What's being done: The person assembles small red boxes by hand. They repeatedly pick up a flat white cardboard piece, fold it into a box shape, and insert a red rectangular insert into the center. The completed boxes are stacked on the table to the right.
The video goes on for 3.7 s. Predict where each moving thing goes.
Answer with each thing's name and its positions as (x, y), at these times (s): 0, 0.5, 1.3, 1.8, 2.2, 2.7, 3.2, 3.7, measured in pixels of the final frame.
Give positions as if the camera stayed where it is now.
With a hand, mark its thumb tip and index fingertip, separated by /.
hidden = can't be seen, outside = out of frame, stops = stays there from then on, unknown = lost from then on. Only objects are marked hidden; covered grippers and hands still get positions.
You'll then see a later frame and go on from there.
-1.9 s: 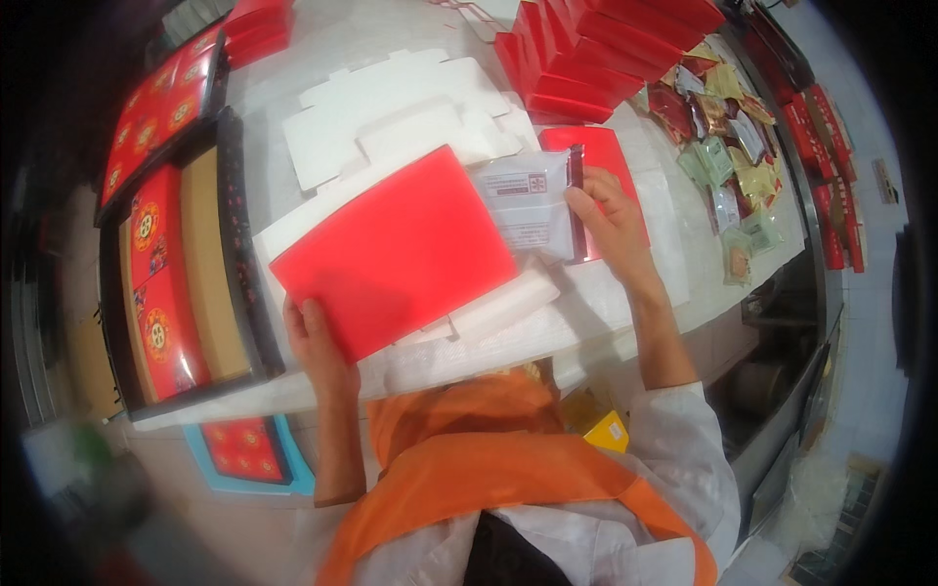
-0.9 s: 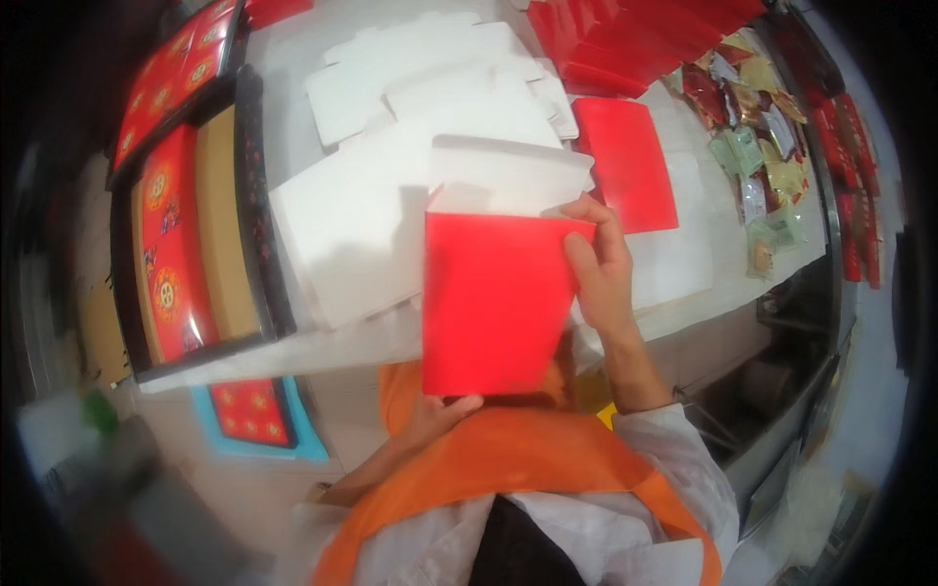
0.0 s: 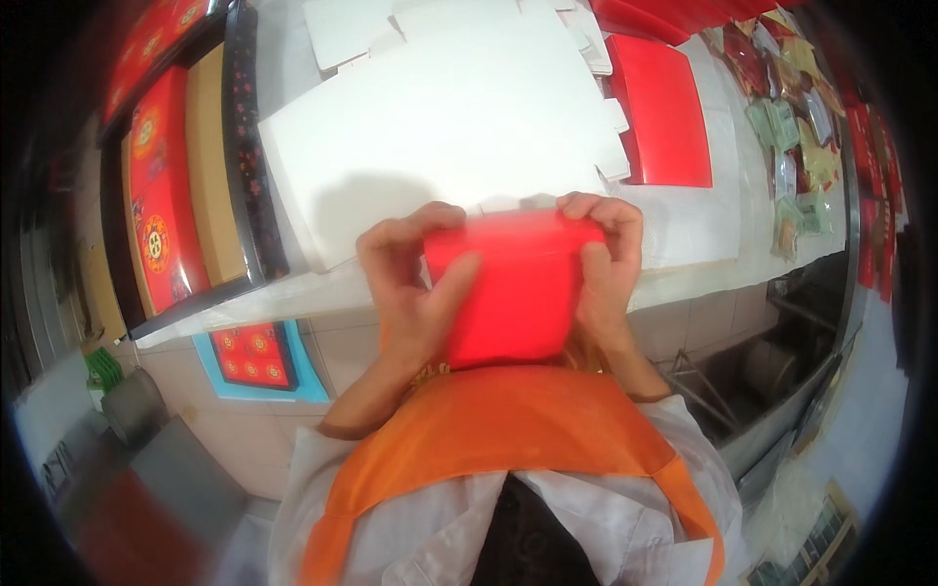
red cardboard box: (510, 286) (512, 287) (511, 291) (637, 238) (682, 115) (679, 100) stops
red cardboard box: (440, 132) (440, 132) (440, 132) (440, 132) (440, 132) (444, 130) (447, 125) (468, 115)
left hand: (461, 252)/(429, 221) (463, 244)/(471, 235) (456, 256)/(452, 252) (592, 283)/(548, 178) (643, 165)/(636, 123) (583, 219)/(588, 147) (308, 206)/(288, 182) (297, 168)/(281, 139)
right hand: (580, 234)/(594, 211) (576, 219)/(565, 216) (575, 239)/(551, 237) (714, 163)/(702, 146) (708, 56)/(694, 52) (735, 102)/(733, 86) (576, 88)/(581, 48) (553, 113)/(564, 76)

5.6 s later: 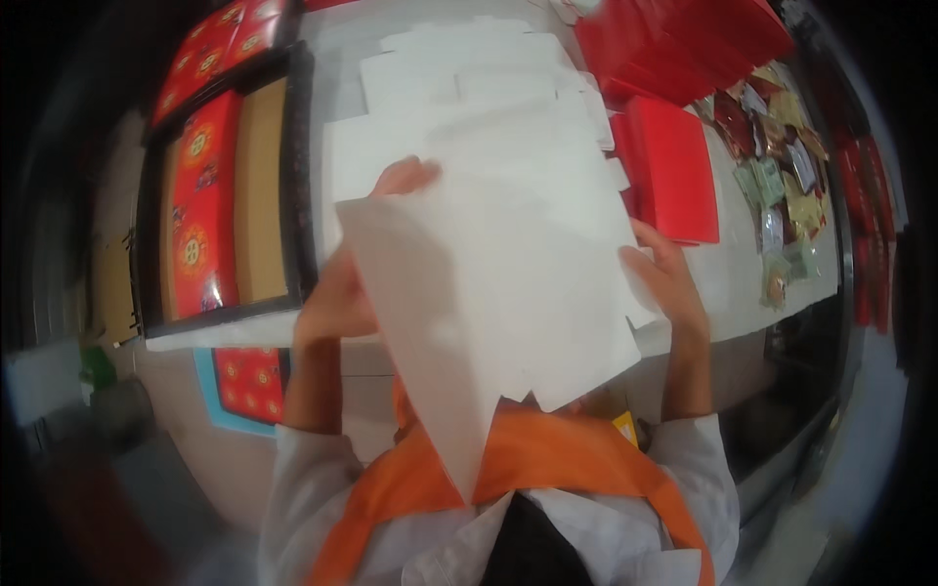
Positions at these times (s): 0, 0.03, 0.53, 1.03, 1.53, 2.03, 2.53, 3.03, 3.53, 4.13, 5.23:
red cardboard box: (491, 286) (505, 287) (533, 308) (529, 321) (527, 323) (529, 328) (523, 322) (505, 299) (490, 151) (468, 176) (457, 195)
left hand: (435, 280)/(418, 192) (440, 280)/(430, 201) (493, 296)/(477, 274) (506, 285)/(506, 278) (511, 285)/(509, 274) (512, 287)/(513, 281) (504, 280)/(504, 276) (484, 247)/(480, 241) (512, 297)/(510, 257) (507, 251)/(491, 217) (508, 281)/(492, 242)
right hand: (626, 254)/(616, 226) (625, 257)/(614, 229) (589, 253)/(565, 245) (548, 264)/(522, 255) (546, 270)/(516, 262) (544, 283)/(516, 267) (555, 290)/(522, 264) (576, 332)/(547, 260) (550, 233)/(573, 181) (552, 230)/(550, 188) (551, 239)/(540, 204)

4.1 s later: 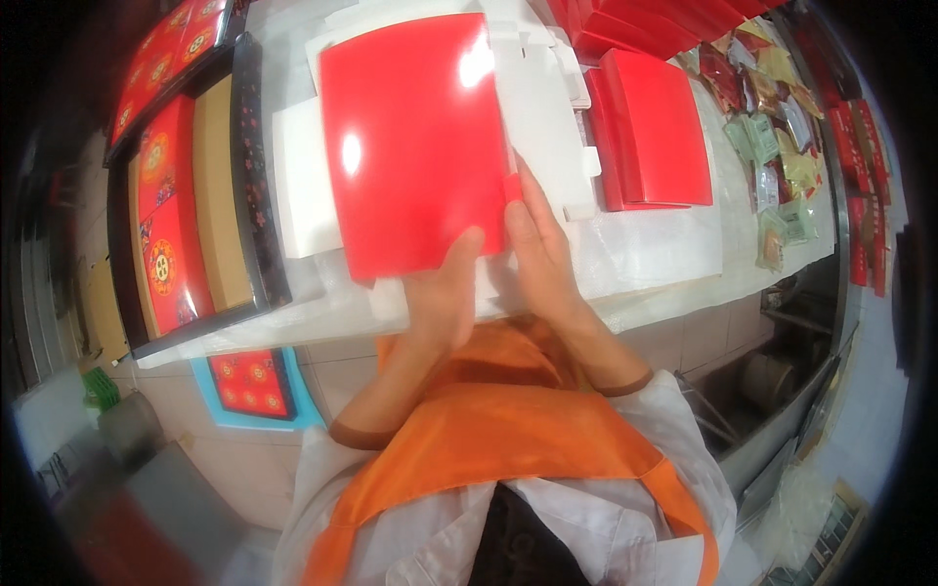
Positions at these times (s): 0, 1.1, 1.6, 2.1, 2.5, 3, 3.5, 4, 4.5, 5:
red cardboard box: (416, 151) (408, 173) (412, 171) (406, 171) (410, 177) (414, 174) (413, 181) (495, 246) (491, 294) (495, 308)
left hand: (469, 230)/(448, 193) (476, 260)/(455, 218) (476, 255)/(458, 211) (476, 260)/(467, 227) (473, 256)/(460, 196) (471, 259)/(457, 206) (473, 270)/(464, 222) (505, 349)/(507, 328) (435, 255)/(418, 214) (435, 276)/(419, 260)
right hand: (517, 202)/(513, 153) (517, 212)/(504, 172) (515, 232)/(512, 186) (509, 244)/(504, 194) (518, 249)/(493, 206) (509, 276)/(492, 222) (526, 278)/(496, 246) (559, 202)/(595, 145) (555, 257)/(562, 196) (563, 237)/(552, 223)

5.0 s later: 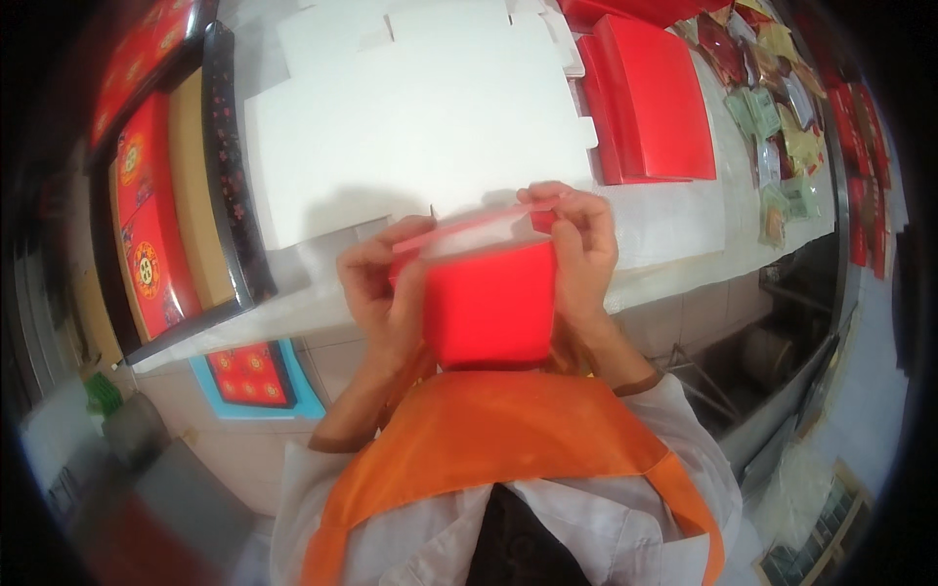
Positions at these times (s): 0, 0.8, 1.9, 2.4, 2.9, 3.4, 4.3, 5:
red cardboard box: (488, 293) (489, 305) (495, 301) (396, 166) (405, 150) (407, 193) (472, 217) (486, 309)
green snack packet: (762, 111) (762, 111) (762, 111) (760, 118) (784, 148) (494, 53) hidden hidden
left hand: (422, 260)/(403, 245) (437, 268)/(435, 253) (436, 310)/(416, 225) (299, 197)/(291, 182) (304, 178)/(283, 173) (347, 253)/(290, 230) (426, 319)/(382, 291) (418, 280)/(411, 264)
right hand: (560, 215)/(548, 200) (544, 245)/(529, 235) (586, 256)/(582, 222) (734, 98)/(757, 89) (800, 152)/(796, 133) (495, 92)/(491, 50) (572, 148)/(557, 127) (563, 247)/(557, 248)

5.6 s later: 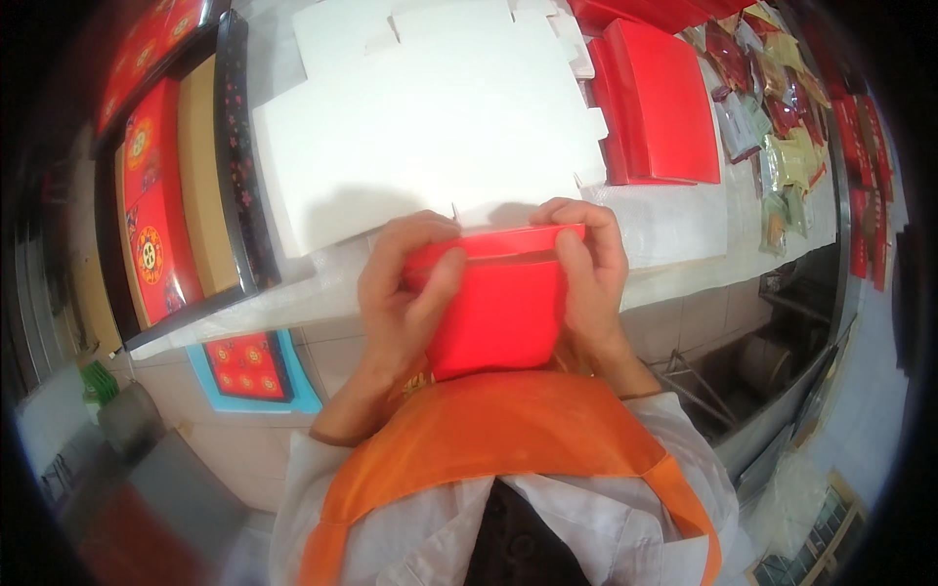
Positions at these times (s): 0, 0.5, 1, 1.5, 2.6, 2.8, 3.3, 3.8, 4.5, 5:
red cardboard box: (498, 300) (495, 302) (498, 296) (707, 121) (691, 100) stops
red cardboard box: (429, 129) (429, 129) (429, 129) (429, 129) (420, 125) (425, 126) (422, 120) (422, 199) (460, 228) (517, 317)
left hand: (451, 256)/(444, 235) (438, 259)/(439, 249) (447, 318)/(406, 258) (679, 148)/(638, 64) (313, 187)/(273, 172) (307, 188)/(283, 173) (248, 177)/(241, 171) (220, 283)/(188, 252) (387, 136)/(380, 114) (472, 312)/(472, 285)
right hand: (556, 239)/(555, 219) (566, 235)/(550, 236) (559, 268)/(564, 246) (750, 57)/(733, 42) (480, 181)/(484, 123) unknown

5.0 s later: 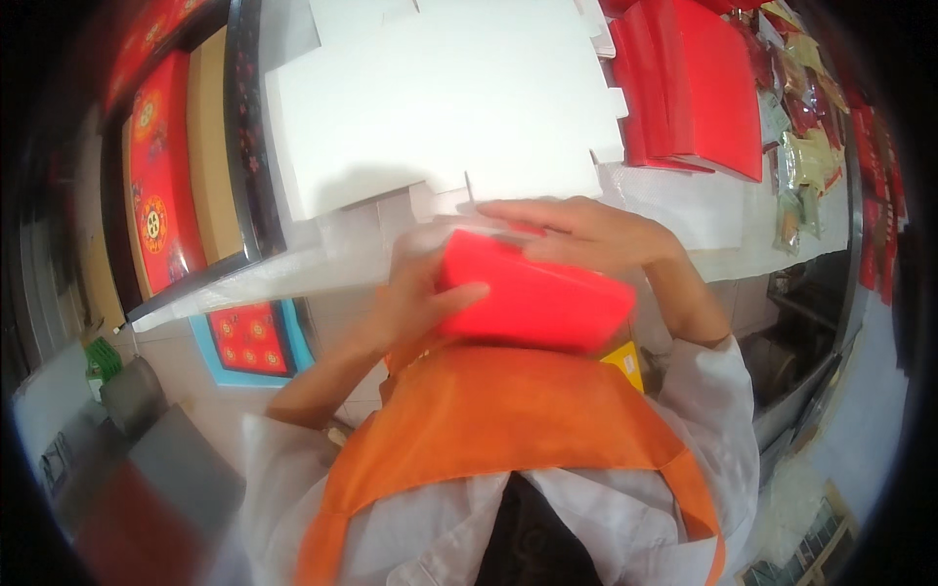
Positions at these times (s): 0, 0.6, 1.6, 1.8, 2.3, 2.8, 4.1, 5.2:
red cardboard box: (528, 293) (530, 292) (533, 305) (537, 308) (519, 296) (458, 236) (368, 97) (375, 82)
left hand: (482, 285)/(483, 257) (495, 279)/(498, 257) (505, 272)/(506, 258) (510, 276)/(510, 265) (486, 264)/(490, 249) (429, 180)/(419, 146) (466, 186)/(416, 138) (462, 179)/(431, 138)
right hand: (528, 233)/(493, 212) (528, 237)/(493, 215) (523, 253)/(495, 227) (526, 264)/(498, 233) (538, 259)/(513, 233) (547, 260)/(518, 181) (516, 137)/(498, 90) (500, 178)/(502, 115)

